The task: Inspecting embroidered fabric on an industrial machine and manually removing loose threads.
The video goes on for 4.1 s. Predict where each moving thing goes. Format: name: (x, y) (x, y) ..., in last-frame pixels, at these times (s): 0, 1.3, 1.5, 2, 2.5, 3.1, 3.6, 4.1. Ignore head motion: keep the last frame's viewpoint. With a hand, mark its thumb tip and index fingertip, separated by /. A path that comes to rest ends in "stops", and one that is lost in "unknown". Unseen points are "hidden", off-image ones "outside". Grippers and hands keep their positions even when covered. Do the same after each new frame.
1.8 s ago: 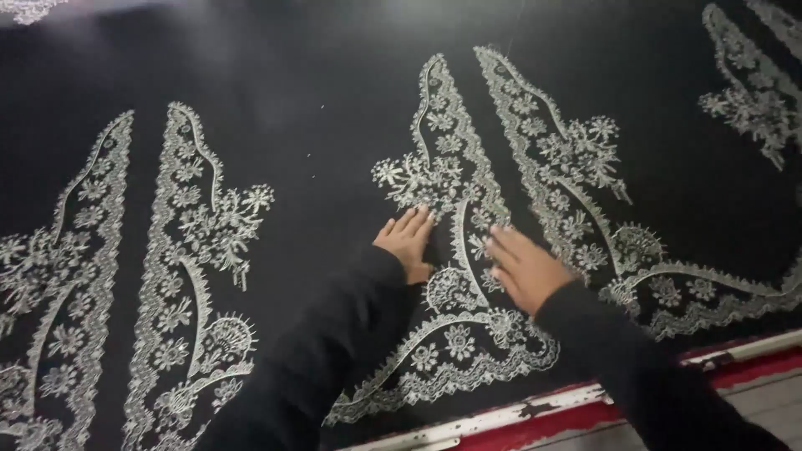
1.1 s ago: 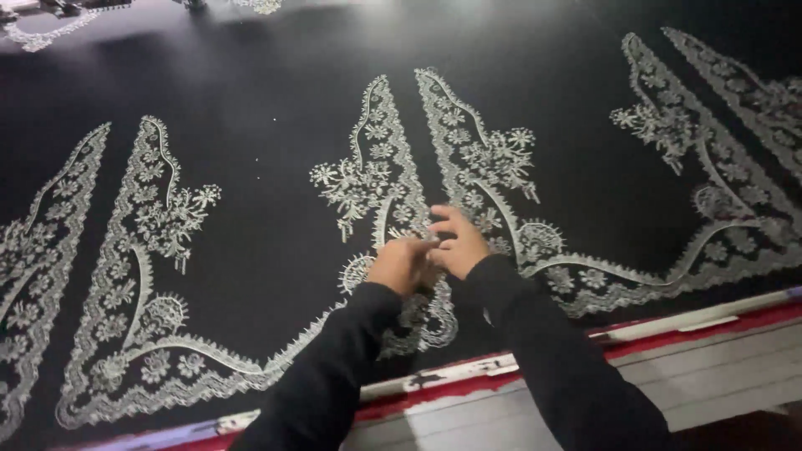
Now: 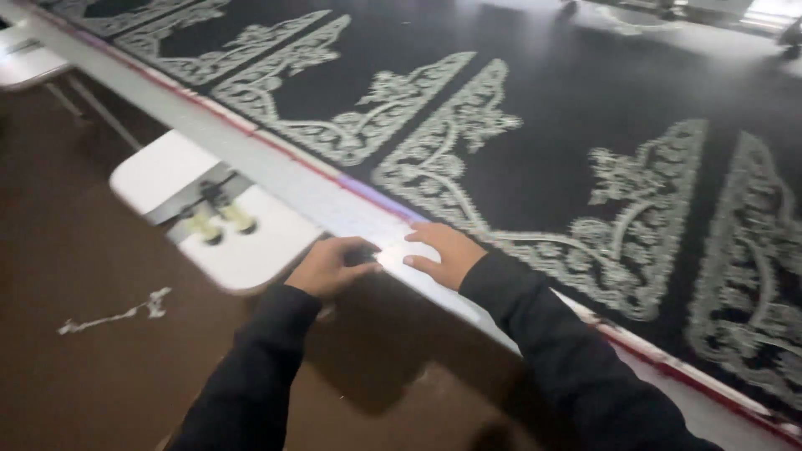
left hand: (380, 265)/(380, 247) (216, 234)/(219, 201) (235, 226)/(233, 188) (221, 170)/(233, 136) (321, 157)/(334, 143) (410, 216)/(420, 211) (420, 215)/(415, 217) (421, 216)/(426, 215)
right hand: (408, 261)/(406, 238) (258, 230)/(262, 197) (256, 238)/(263, 197) (245, 182)/(266, 153) (345, 190)/(360, 164) (418, 227)/(439, 196) (417, 227)/(444, 198) (410, 227)/(446, 203)

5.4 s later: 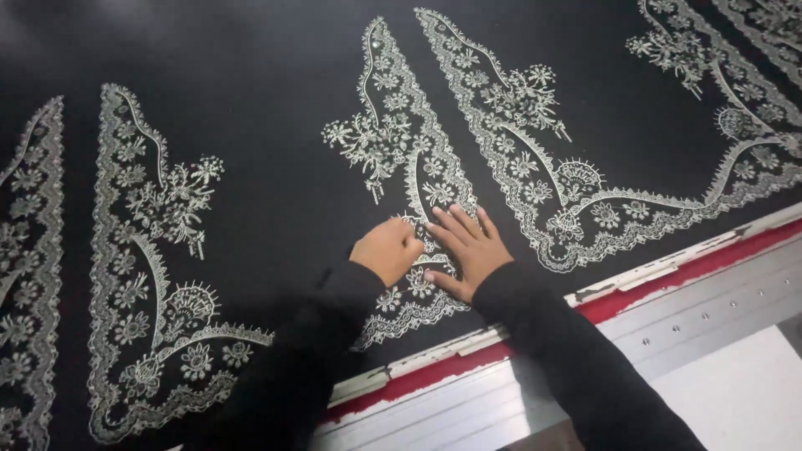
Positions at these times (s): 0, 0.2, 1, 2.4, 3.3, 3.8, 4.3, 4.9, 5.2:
left hand: (412, 240)/(407, 250) (407, 225)/(406, 231) (389, 245)/(390, 248) (368, 268)/(374, 243) (364, 296)/(374, 277) (361, 297)/(371, 282) stops
right hand: (422, 278)/(427, 225) (423, 276)/(424, 232) (427, 241)/(428, 240) (406, 298)/(406, 288) (400, 299)/(402, 294) (450, 266)/(451, 259) (412, 304)/(418, 291) (412, 297)/(410, 294) (409, 295)/(414, 289)

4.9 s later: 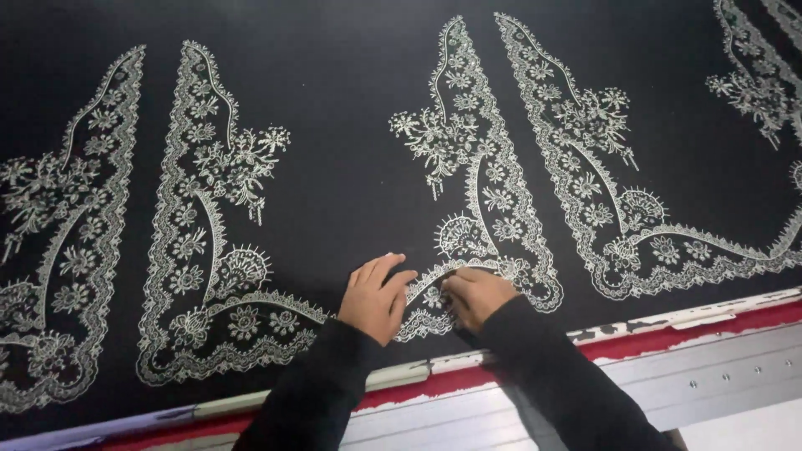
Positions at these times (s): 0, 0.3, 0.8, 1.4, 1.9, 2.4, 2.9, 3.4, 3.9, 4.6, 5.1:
right hand: (451, 295)/(448, 292) (447, 293)/(453, 288) (439, 298)/(452, 294) (458, 276)/(467, 277) (465, 273)/(475, 277) (433, 292)/(438, 294) (455, 293)/(458, 295) (446, 296)/(461, 303) (463, 286)/(470, 294) (471, 294)/(475, 299) (475, 288)/(479, 292)

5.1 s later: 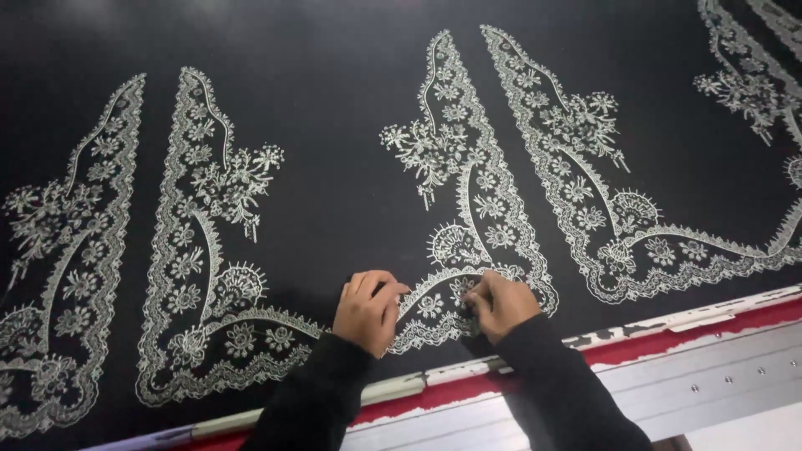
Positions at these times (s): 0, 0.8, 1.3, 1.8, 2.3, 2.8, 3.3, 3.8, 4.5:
left hand: (391, 298)/(404, 293) (392, 298)/(405, 295) (427, 313)/(420, 284) (407, 276)/(403, 280) (413, 262)/(405, 265) (413, 255)/(411, 252) (408, 244)/(421, 247) (363, 197)/(373, 201) (338, 152)/(338, 150)
right hand: (472, 297)/(476, 301) (424, 294)/(437, 301) (442, 286)/(452, 293) (439, 291)/(449, 289) (425, 271)/(434, 271) (419, 252)/(418, 247) (426, 272)/(418, 252) (398, 228)/(391, 213) (367, 194)/(368, 164)

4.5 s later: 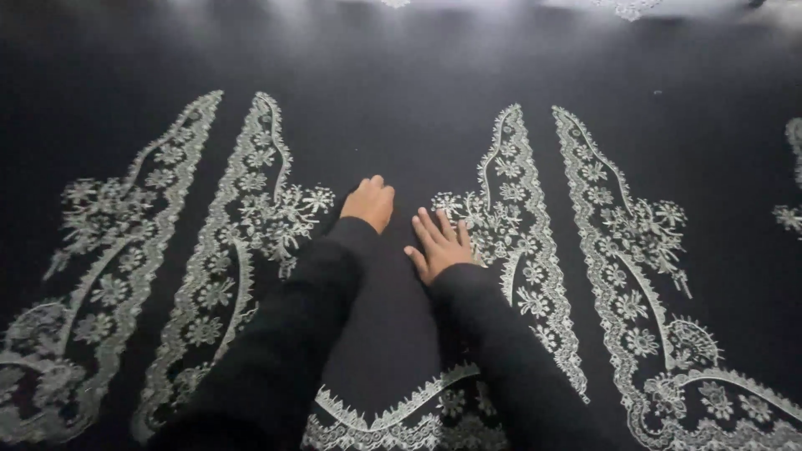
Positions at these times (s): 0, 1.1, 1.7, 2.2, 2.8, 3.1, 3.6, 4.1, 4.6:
left hand: (387, 200)/(386, 197) (386, 202)/(384, 200) (383, 213)/(389, 212) (382, 243)/(391, 245) (369, 259)/(373, 259) (347, 237)/(355, 244) (341, 173)/(340, 168) (350, 148)/(351, 150) (357, 180)/(366, 181)
right hand: (407, 250)/(414, 219) (402, 253)/(412, 220) (405, 253)/(414, 219) (406, 256)/(416, 220) (406, 258)/(417, 221) (408, 255)/(417, 217) (400, 248)/(420, 205) stops

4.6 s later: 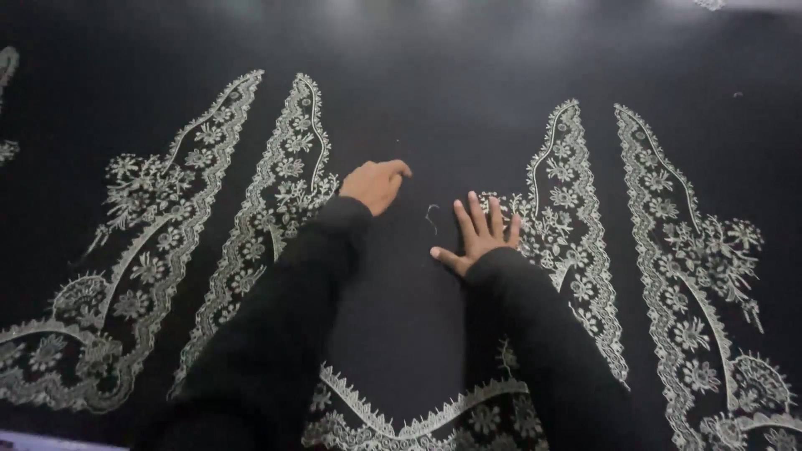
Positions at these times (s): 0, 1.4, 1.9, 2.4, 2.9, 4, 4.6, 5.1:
left hand: (396, 174)/(404, 176) (437, 305)/(431, 263) (467, 377)/(470, 324) (513, 394)/(499, 325) (524, 355)/(526, 307) (552, 317)/(553, 318) (557, 325)/(565, 319) (569, 334)/(571, 325)
right hand: (432, 253)/(457, 204) (456, 292)/(475, 246) (467, 307)/(476, 261) (539, 339)/(558, 289) (557, 345)/(575, 304) (550, 350)/(593, 306) stops

